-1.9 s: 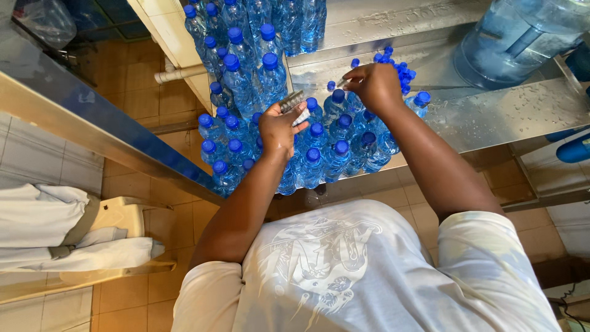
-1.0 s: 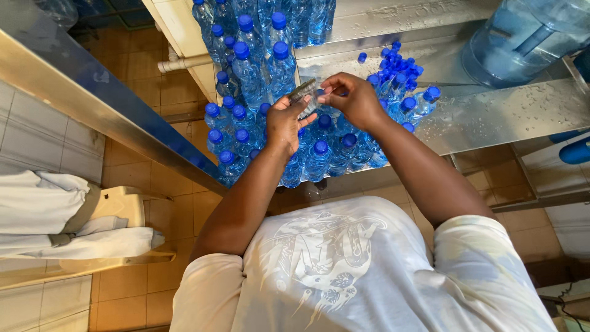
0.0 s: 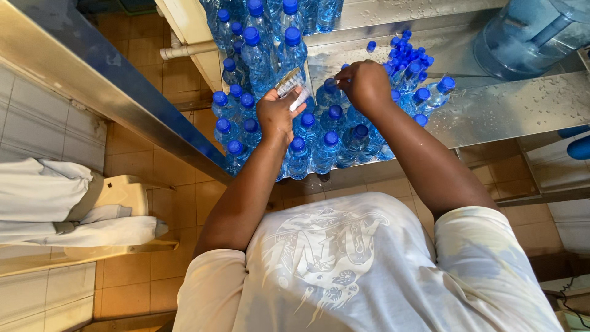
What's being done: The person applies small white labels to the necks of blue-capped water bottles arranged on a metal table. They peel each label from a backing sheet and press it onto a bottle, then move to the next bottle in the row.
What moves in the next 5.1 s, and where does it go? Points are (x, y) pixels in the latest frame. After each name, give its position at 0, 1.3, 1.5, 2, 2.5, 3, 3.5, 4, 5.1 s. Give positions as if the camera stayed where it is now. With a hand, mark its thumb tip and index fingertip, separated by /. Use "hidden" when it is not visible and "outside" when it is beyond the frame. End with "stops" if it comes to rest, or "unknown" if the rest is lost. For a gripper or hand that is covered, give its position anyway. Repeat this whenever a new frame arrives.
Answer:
stack of clear and white plastic labels: (291, 88) (290, 95) (286, 96) (275, 96) (273, 97) (274, 95) (295, 98) (299, 97) (297, 104)
small clear plastic label: hidden hidden hidden hidden hidden hidden (305, 88) (315, 102) hidden
left hand: (301, 88)/(297, 83) (296, 94)/(294, 91) (292, 96)/(290, 90) (280, 94)/(277, 90) (279, 95)/(276, 90) (280, 92)/(275, 90) (303, 96)/(296, 93) (307, 102)/(306, 94) (307, 103)/(301, 97)
right hand: (333, 83)/(332, 81) (301, 88)/(302, 87) (304, 95)/(301, 97) (304, 95)/(302, 85) (295, 97)/(297, 88) (293, 123)/(295, 96) (299, 92)/(302, 88) (323, 104)/(320, 97) (322, 139)/(329, 107)

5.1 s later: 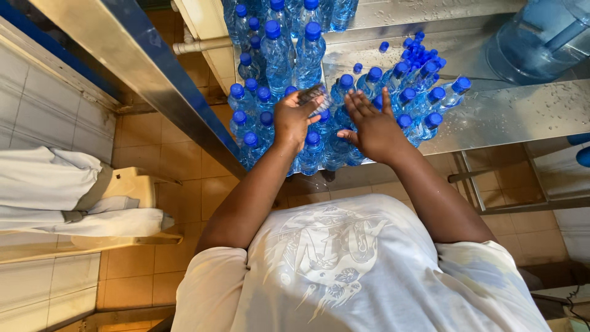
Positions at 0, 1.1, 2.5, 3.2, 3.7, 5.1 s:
stack of clear and white plastic labels: (314, 98) (309, 117) (307, 123) (303, 125) (291, 138) (280, 126)
small clear plastic label: hidden (323, 123) (321, 123) (350, 127) hidden hidden
left hand: (324, 97)/(319, 91) (314, 119)/(313, 114) (321, 125)/(317, 117) (315, 129)/(307, 120) (305, 136)/(296, 133) (291, 128)/(288, 120)
right hand: (337, 134)/(345, 102) (333, 125)/(325, 120) (325, 127)/(325, 124) (355, 132)/(353, 128) (361, 144)/(344, 132) (330, 135)/(322, 127)

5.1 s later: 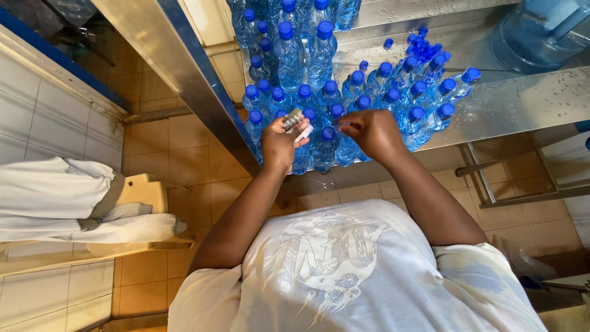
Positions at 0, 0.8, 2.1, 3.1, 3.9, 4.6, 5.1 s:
stack of clear and white plastic labels: (296, 124) (293, 123) (260, 136) (271, 125) (287, 128) (279, 125) (281, 120)
left hand: (308, 125)/(304, 118) (301, 120)/(296, 116) (269, 135)/(263, 133) (281, 124)/(277, 121) (298, 128)/(294, 123) (287, 127)/(286, 115) (292, 121)/(284, 114)
right hand: (345, 130)/(338, 123) (317, 136)/(318, 114) (289, 135)/(286, 130) (306, 159)/(290, 139) (309, 135)/(303, 133) (304, 116)/(301, 106) (310, 126)/(300, 98)

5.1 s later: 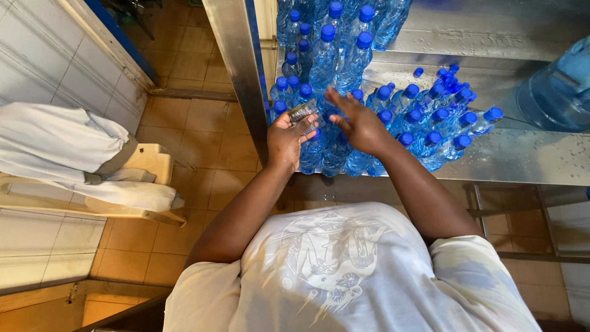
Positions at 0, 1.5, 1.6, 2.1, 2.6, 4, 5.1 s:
stack of clear and white plastic labels: (305, 115) (220, 74) (230, 74) (285, 81) stops
left hand: (315, 118)/(309, 111) (232, 63)/(228, 70) (251, 79)/(252, 82) (296, 74)/(298, 63) (296, 79)/(297, 78) (275, 81)/(291, 76) (272, 80)/(282, 85)
right hand: (330, 126)/(327, 98) (324, 92)/(323, 83) (323, 94)/(320, 81) (299, 130)/(316, 85) (293, 85)/(294, 83) (292, 129)/(298, 105) (293, 90)/(288, 87)

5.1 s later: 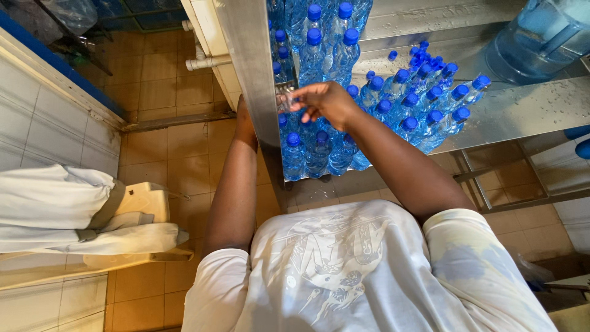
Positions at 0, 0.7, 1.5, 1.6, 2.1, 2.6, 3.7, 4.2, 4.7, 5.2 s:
stack of clear and white plastic labels: (285, 97) (282, 97) (279, 98) (281, 99) (275, 98) (277, 104) (270, 98) (270, 101) (269, 99) hidden
left hand: (269, 97)/(280, 100) (263, 92)/(276, 89) (267, 101)/(276, 93) (267, 95)/(279, 92) (290, 98)/(281, 94) (274, 107)/(274, 103) (261, 101)/(270, 103) (246, 98)/(259, 98) (267, 89)/(278, 93) (247, 97)/(260, 105)
right hand: (297, 103)/(290, 101) (290, 144)/(286, 137) (298, 173)/(297, 127) (295, 164)/(295, 118) (278, 93)/(274, 89) (280, 99)/(270, 98) (288, 99)/(287, 91) (282, 118)/(286, 92) (267, 90)/(266, 90) (276, 87)/(268, 83)

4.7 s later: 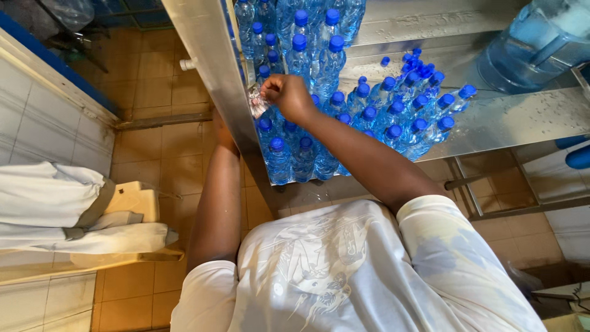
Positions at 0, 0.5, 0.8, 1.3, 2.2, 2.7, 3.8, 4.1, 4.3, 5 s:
stack of clear and white plastic labels: (258, 101) hidden hidden hidden (259, 98) (255, 105) (198, 100) (159, 155) (299, 136) (346, 69)
left hand: (256, 90)/(268, 94) (235, 98)/(249, 106) (239, 95)/(245, 94) (242, 101)/(247, 99) (245, 104)/(257, 110) (236, 96)/(245, 104) (202, 88)/(193, 89) (180, 140)/(168, 133) (289, 130)/(289, 124) (359, 69)/(353, 60)
right hand: (256, 91)/(255, 90) (265, 89)/(258, 84) (254, 99)/(252, 95) (255, 112)/(251, 87) (253, 92)/(251, 87) (263, 108)/(253, 106) (268, 172)/(252, 128) (286, 130)/(289, 96) (314, 144)/(317, 101) (369, 66)/(371, 60)

